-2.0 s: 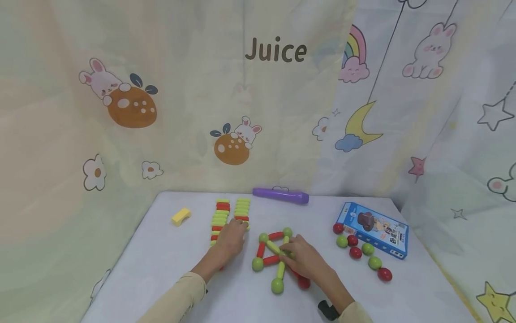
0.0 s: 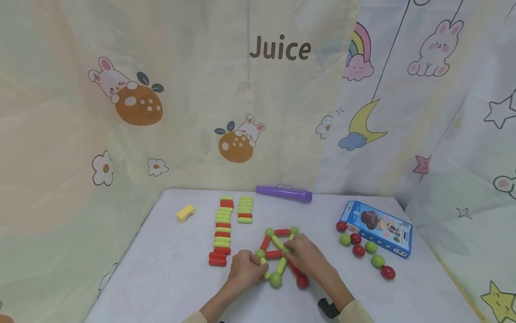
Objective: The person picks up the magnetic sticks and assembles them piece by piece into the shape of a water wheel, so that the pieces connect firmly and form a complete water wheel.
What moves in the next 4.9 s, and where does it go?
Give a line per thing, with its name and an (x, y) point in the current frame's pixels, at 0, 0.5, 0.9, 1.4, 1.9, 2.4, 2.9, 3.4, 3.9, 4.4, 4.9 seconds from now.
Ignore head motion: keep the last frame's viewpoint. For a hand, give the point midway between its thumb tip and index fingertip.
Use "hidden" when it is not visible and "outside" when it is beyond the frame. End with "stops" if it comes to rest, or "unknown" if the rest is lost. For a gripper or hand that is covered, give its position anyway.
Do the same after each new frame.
red magnetic stick: (265, 243) (265, 241) (265, 241) (265, 241) (278, 229) stops
green magnetic stick: (264, 268) (265, 265) (266, 263) (264, 251) (263, 241) (264, 238) stops
green magnetic stick: (245, 220) (245, 220) (245, 220) (245, 220) (245, 220) (245, 220) (246, 222) (254, 232) (285, 269) stops
left hand: (266, 269) (267, 268) (269, 270) (276, 281) (259, 257) (242, 227) (238, 228) (253, 235) (284, 268) (285, 272) (273, 270)
right hand: (285, 254) (284, 254) (283, 254) (284, 253) (292, 251) (301, 249) (303, 250) (303, 250) (304, 251) (304, 254) (299, 271)

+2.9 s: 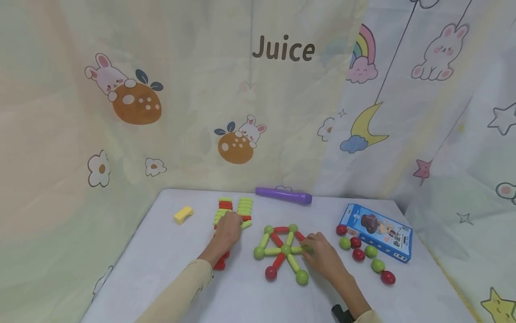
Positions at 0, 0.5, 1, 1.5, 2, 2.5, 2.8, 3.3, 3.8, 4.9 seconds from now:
green magnetic stick: (245, 224) (254, 236) (286, 274) (287, 276) (285, 276) (287, 276) (288, 275) (288, 276) (288, 276) (283, 277)
red magnetic stick: (246, 218) (246, 218) (246, 218) (246, 218) (246, 218) (246, 218) (246, 218) (246, 218) (246, 219) (256, 261)
left hand: (237, 230) (253, 238) (284, 273) (284, 277) (273, 275) (277, 278) (277, 279) (247, 227) (242, 227) (260, 268)
right hand: (303, 253) (303, 254) (304, 254) (304, 257) (299, 276) (302, 279) (302, 279) (300, 257) (293, 254) (295, 257)

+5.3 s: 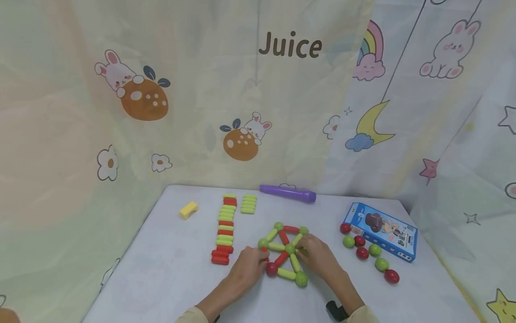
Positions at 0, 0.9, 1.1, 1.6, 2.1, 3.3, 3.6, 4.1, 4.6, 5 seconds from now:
magnetic stick-and-ball wheel: (289, 249) (290, 248) (289, 248) (283, 239) (288, 238) (288, 241) (285, 241) stops
red magnetic stick: (291, 230) (291, 230) (292, 229) (295, 224) (310, 237) (310, 240) (308, 242) stops
green magnetic stick: (272, 235) (272, 235) (272, 234) (274, 221) (295, 222) (296, 224) stops
green magnetic stick: (286, 274) (289, 274) (287, 274) (271, 258) (267, 242) (265, 241) (263, 240) (261, 235) stops
red magnetic stick: (264, 257) (267, 254) (266, 251) (261, 236) (273, 224) stops
green magnetic stick: (248, 211) (248, 211) (248, 211) (248, 211) (248, 211) (251, 219) (259, 243) (270, 266) stops
left hand: (272, 263) (277, 275) (276, 272) (260, 255) (264, 237) (248, 224) (262, 242) (272, 266) stops
right hand: (298, 254) (299, 254) (301, 252) (311, 252) (301, 267) (313, 258) (310, 261) (307, 264) stops

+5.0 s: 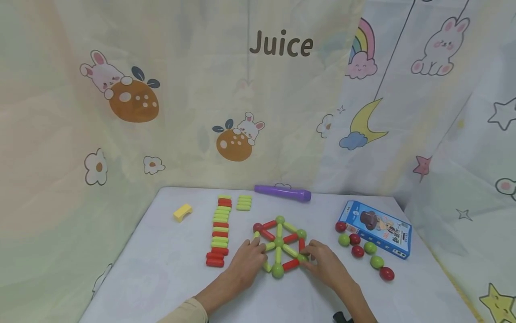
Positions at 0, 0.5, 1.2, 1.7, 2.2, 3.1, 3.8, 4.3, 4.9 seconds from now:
left hand: (267, 269) (275, 272) (274, 272) (274, 273) (275, 270) (274, 267) (263, 258) (259, 262) (220, 267)
right hand: (303, 264) (302, 264) (302, 264) (303, 263) (302, 264) (281, 273) (308, 266) stops

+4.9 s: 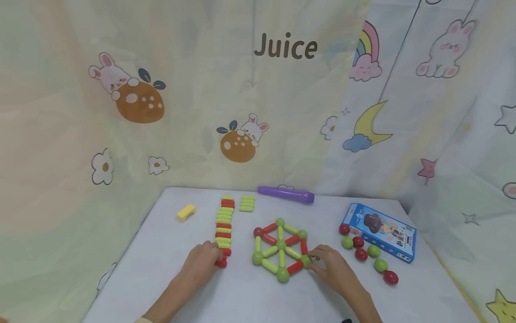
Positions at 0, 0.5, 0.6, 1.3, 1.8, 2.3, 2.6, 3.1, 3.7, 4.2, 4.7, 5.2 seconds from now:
red magnetic stick: (221, 264) (222, 264) (222, 264) (231, 273) (276, 235) (281, 237) stops
red magnetic ball: (361, 254) (361, 254) (361, 254) (361, 254) (361, 254) (361, 254) (361, 252) (359, 254) (284, 231) stops
left hand: (222, 268) (221, 269) (221, 270) (236, 276) (284, 242) (286, 242) (285, 246) (284, 247) (285, 244) (280, 239) (245, 211) (246, 214)
right hand: (310, 265) (309, 265) (310, 266) (309, 265) (308, 265) (325, 255) (358, 250) (359, 256) (286, 234) (286, 232) (295, 244) (295, 241)

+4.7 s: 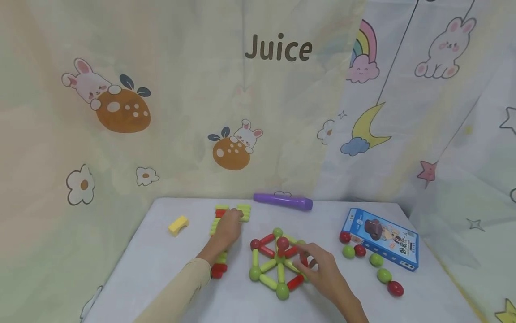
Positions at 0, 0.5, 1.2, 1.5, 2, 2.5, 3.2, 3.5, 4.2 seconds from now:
green magnetic stick: (244, 218) (246, 220) (273, 253) (280, 255) (286, 256) stops
left hand: (241, 222) (242, 224) (276, 260) (284, 262) (291, 265) (266, 270) (261, 274) (261, 274) (219, 279)
right hand: (296, 257) (296, 253) (288, 246) (287, 245) (287, 244) (343, 250) (393, 285) stops

